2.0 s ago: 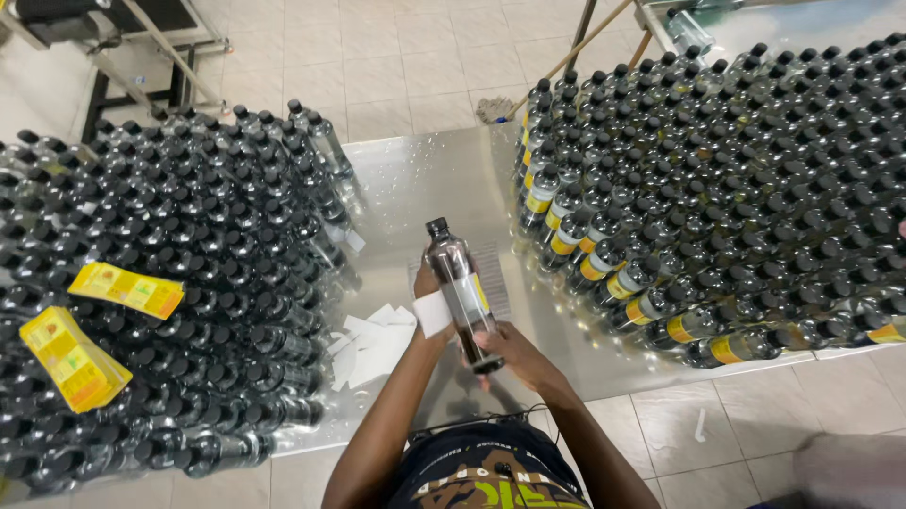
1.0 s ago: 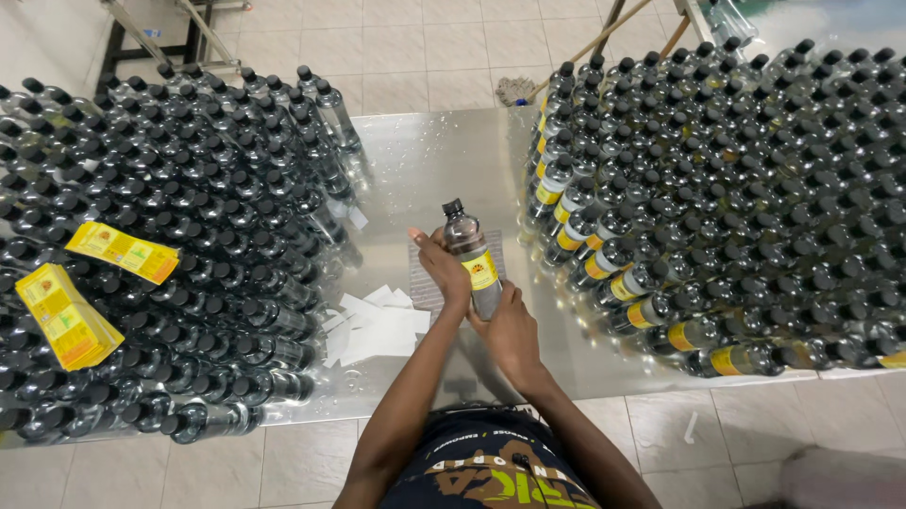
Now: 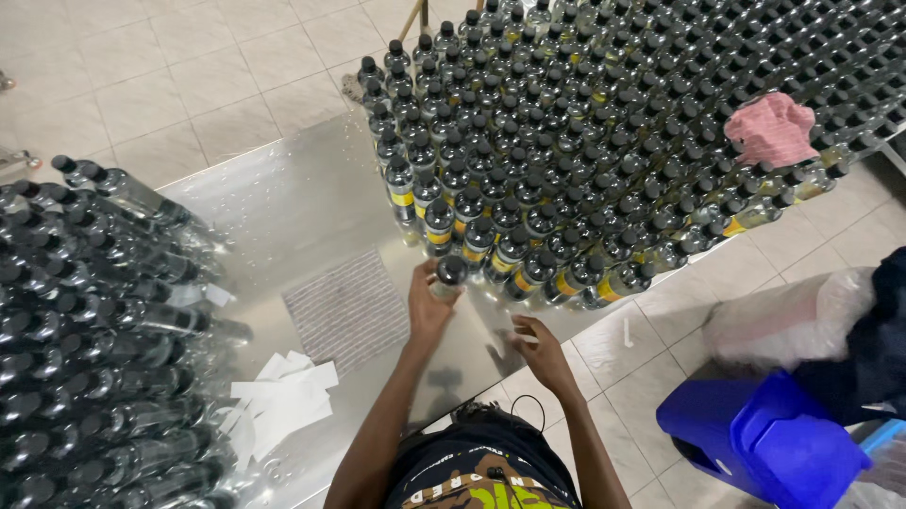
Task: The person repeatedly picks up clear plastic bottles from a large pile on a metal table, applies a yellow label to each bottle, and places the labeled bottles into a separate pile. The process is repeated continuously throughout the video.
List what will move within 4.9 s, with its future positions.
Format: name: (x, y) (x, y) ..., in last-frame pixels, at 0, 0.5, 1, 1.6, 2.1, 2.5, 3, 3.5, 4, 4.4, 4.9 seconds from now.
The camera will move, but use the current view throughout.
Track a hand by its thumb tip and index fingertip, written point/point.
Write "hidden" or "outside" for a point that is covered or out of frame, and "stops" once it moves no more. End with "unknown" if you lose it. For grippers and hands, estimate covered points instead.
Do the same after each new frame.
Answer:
clear plastic bottle with black cap: (447, 279) (443, 257) (451, 251) stops
clear plastic bottle with black cap: hidden hidden hidden (130, 347) (164, 303) (276, 322) (353, 316) (338, 326) stops
yellow label: (444, 290) (443, 266) stops
yellow label: outside outside outside outside outside outside outside (235, 323) (363, 312) (359, 341) (292, 351)
left hand: (469, 294)/(439, 265) (464, 271)/(415, 246) (276, 418)/(308, 439) outside/(83, 496) outside outside outside (224, 335)/(199, 322) (353, 307)/(344, 293) (343, 322)/(340, 300) (265, 360)/(253, 340)
right hand: (509, 338)/(513, 319) (485, 349)/(479, 333) (359, 373)/(351, 348) (204, 393)/(200, 377) (164, 318)/(174, 274) (262, 320)/(290, 287) (333, 317)/(364, 290) (278, 352)/(263, 318) (353, 324)/(344, 294) (356, 329)/(352, 301) (329, 322)/(328, 321)

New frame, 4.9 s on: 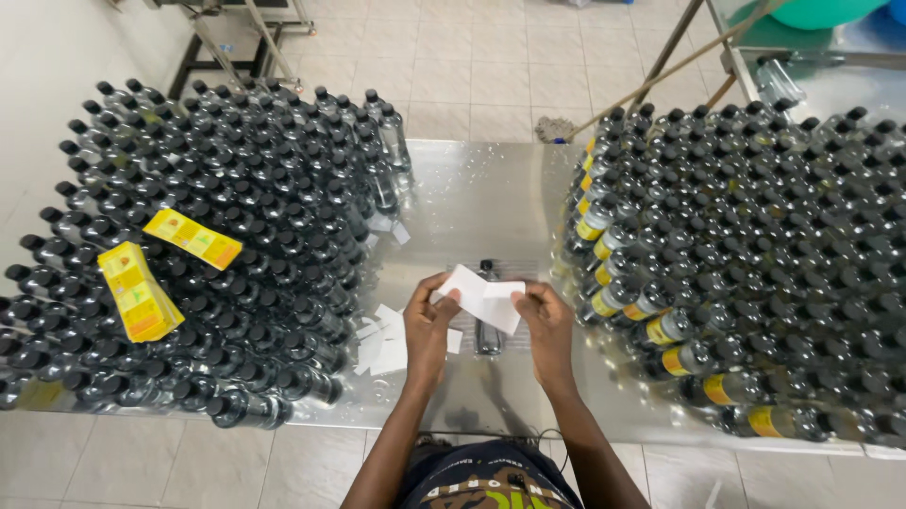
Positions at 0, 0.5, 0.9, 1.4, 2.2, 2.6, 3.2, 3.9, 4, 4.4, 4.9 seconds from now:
yellow label: (480, 298) (437, 294) (457, 291) (497, 294) (547, 281) (491, 303) stops
white backing paper: hidden hidden hidden (486, 303) (383, 319) hidden hidden hidden hidden hidden hidden
left hand: (454, 294)/(451, 275) (431, 289)/(416, 262) (415, 297)/(416, 282) (487, 308)/(493, 287) (364, 323)/(360, 320) (445, 308)/(471, 311) (469, 303)/(467, 309) stops
right hand: (515, 293)/(512, 292) (474, 293)/(471, 277) (488, 287)/(484, 283) (499, 307)/(498, 296) (573, 277)/(573, 274) (506, 300)/(492, 295) (541, 318)/(538, 296) (503, 304)/(508, 310) stops

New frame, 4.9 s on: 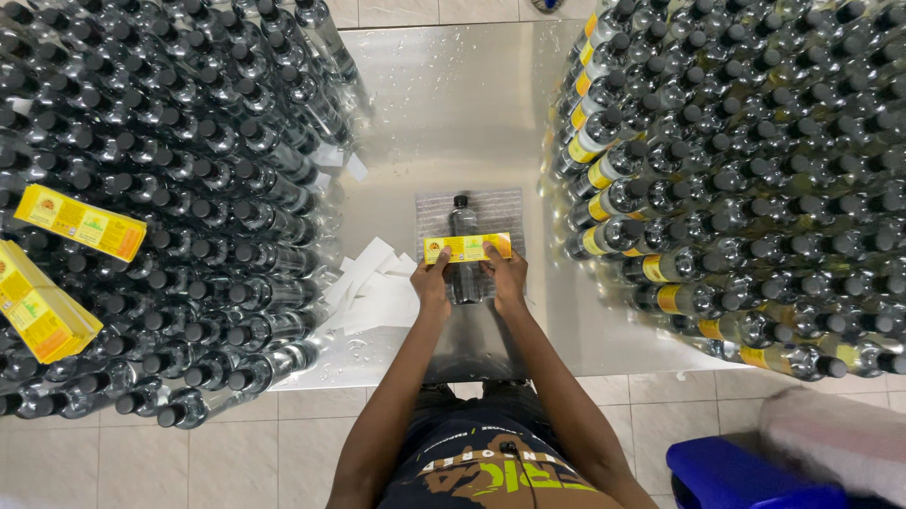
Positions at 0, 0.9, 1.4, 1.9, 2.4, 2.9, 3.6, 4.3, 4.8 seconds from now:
clear plastic bottle with black cap: (466, 250) (466, 250) (466, 250) (461, 242) (427, 340) (455, 365) (450, 346) (450, 330) (471, 330)
yellow label: (467, 247) (469, 249) (467, 254) (455, 264) (409, 437) outside (443, 469) (446, 429) (461, 406)
left hand: (452, 246)/(447, 251) (454, 247)/(447, 253) (457, 246)/(449, 250) (420, 249)/(426, 247) (373, 234)/(385, 247) (472, 295)/(459, 326) (452, 232)/(450, 270) (433, 218)/(437, 252) (380, 199)/(452, 199)
right hand: (482, 241)/(489, 244) (482, 244)/(489, 246) (490, 243)/(515, 246) (467, 297)/(511, 259) (492, 394)/(437, 314) (476, 262)/(443, 220) (461, 296)/(494, 209) (462, 318)/(481, 259) (521, 366)/(465, 331)

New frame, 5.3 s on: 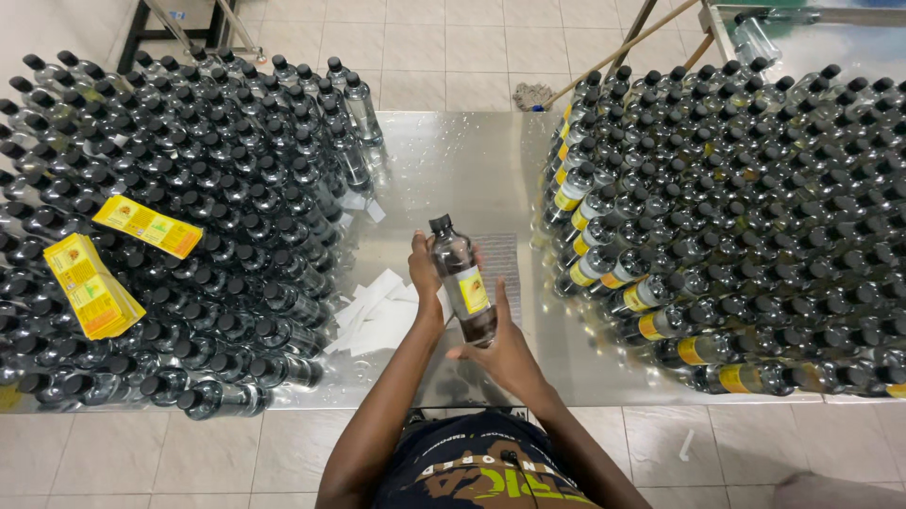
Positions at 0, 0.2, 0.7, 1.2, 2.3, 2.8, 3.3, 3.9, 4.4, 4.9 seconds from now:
clear plastic bottle with black cap: (463, 281) (465, 284) (493, 276) (575, 295) (619, 303) stops
clear plastic bottle with black cap: hidden hidden hidden hidden (355, 163) (355, 163) (366, 146) (464, 274) (471, 281) (468, 271)
yellow label: (471, 291) (471, 292) (499, 285) (577, 299) (608, 305) stops
yellow label: (149, 226) (149, 226) (149, 226) (149, 226) (149, 226) (149, 226) (149, 226) (149, 226) (157, 224) (405, 244)
left hand: (425, 230)/(449, 244) (440, 223)/(467, 238) (429, 241)/(460, 240) (575, 327)/(541, 257) unknown
right hand: (439, 350)/(502, 280) (443, 348)/(514, 275) (483, 335)/(540, 278) (550, 340)/(607, 300) (584, 306)/(618, 315) (429, 245)/(451, 223) (359, 168)/(374, 146) (446, 269)/(477, 263) (459, 273)/(488, 269) (412, 274)/(422, 241)

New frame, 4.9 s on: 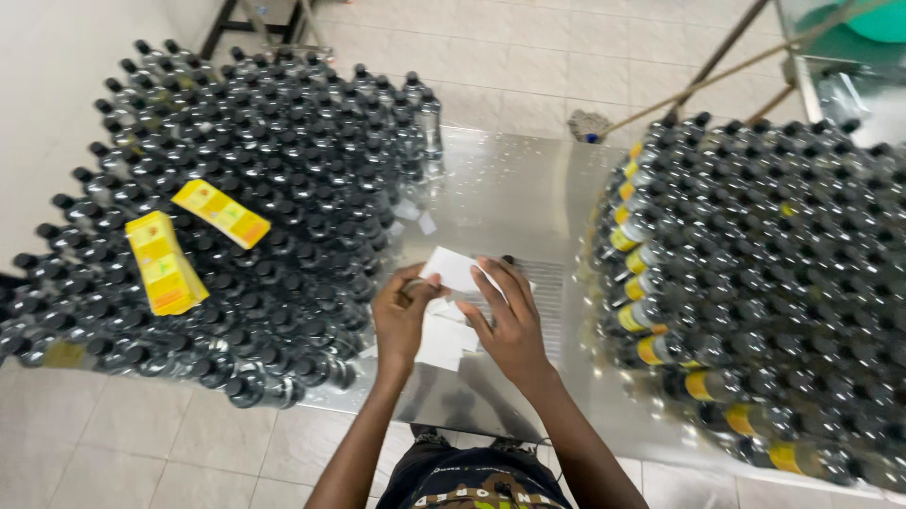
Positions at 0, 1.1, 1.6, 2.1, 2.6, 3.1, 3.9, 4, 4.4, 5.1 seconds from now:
yellow label: (454, 270) (508, 317) (511, 329) (520, 315) (520, 330) (496, 300) (478, 316) (472, 321) (487, 316) (502, 310)
white backing paper: hidden hidden hidden hidden (509, 325) (427, 303) hidden hidden hidden hidden
left hand: (434, 278)/(429, 267) (486, 307)/(480, 294) (511, 322)/(494, 287) (466, 315)/(483, 312) (503, 322)/(509, 310) (401, 308)/(406, 300) (465, 306)/(482, 316) (464, 309)/(469, 311) (470, 312)/(465, 305) (487, 299)/(478, 305)
right hand: (458, 301)/(473, 270) (575, 337)/(570, 334) (546, 330)/(540, 315) (548, 318)/(539, 308) (524, 326)/(516, 317) (544, 316)/(538, 305) (513, 344)/(491, 337) (515, 349)/(496, 343) (547, 335)/(541, 321) (519, 306)/(521, 314)

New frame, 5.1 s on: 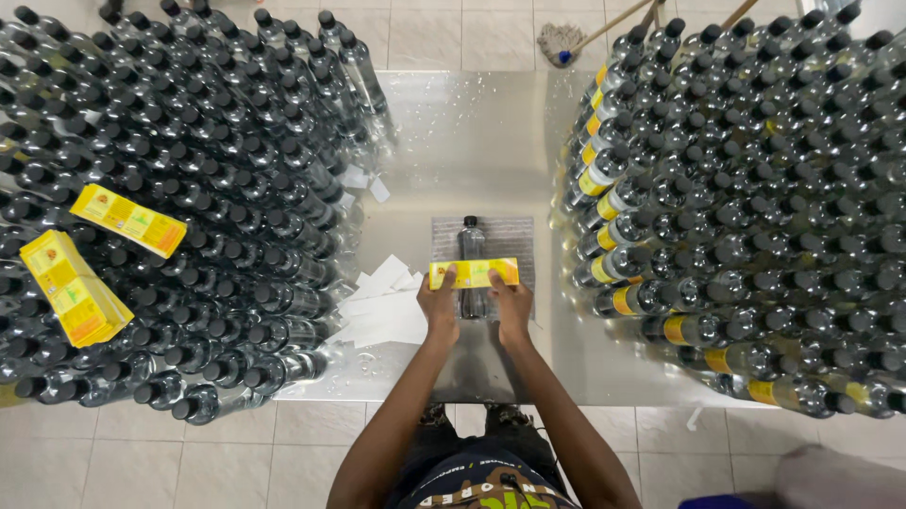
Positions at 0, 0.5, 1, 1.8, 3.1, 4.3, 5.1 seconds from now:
clear plastic bottle with black cap: (473, 269) (473, 269) (473, 269) (473, 269) (475, 331) (490, 305) (479, 301)
yellow label: (474, 273) (477, 268) (476, 265) (475, 265) (475, 320) (500, 312) (479, 300)
left hand: (457, 263)/(449, 270) (464, 255)/(456, 262) (465, 255)/(456, 262) (463, 257)/(455, 262) (460, 240)/(452, 263) (467, 224)/(475, 254) (457, 222)/(498, 238)
right hand: (490, 268)/(494, 275) (490, 261)/(496, 266) (491, 259)/(494, 266) (488, 260)/(492, 267) (529, 290)/(504, 240) (490, 327)/(534, 269) (515, 350)/(474, 319)

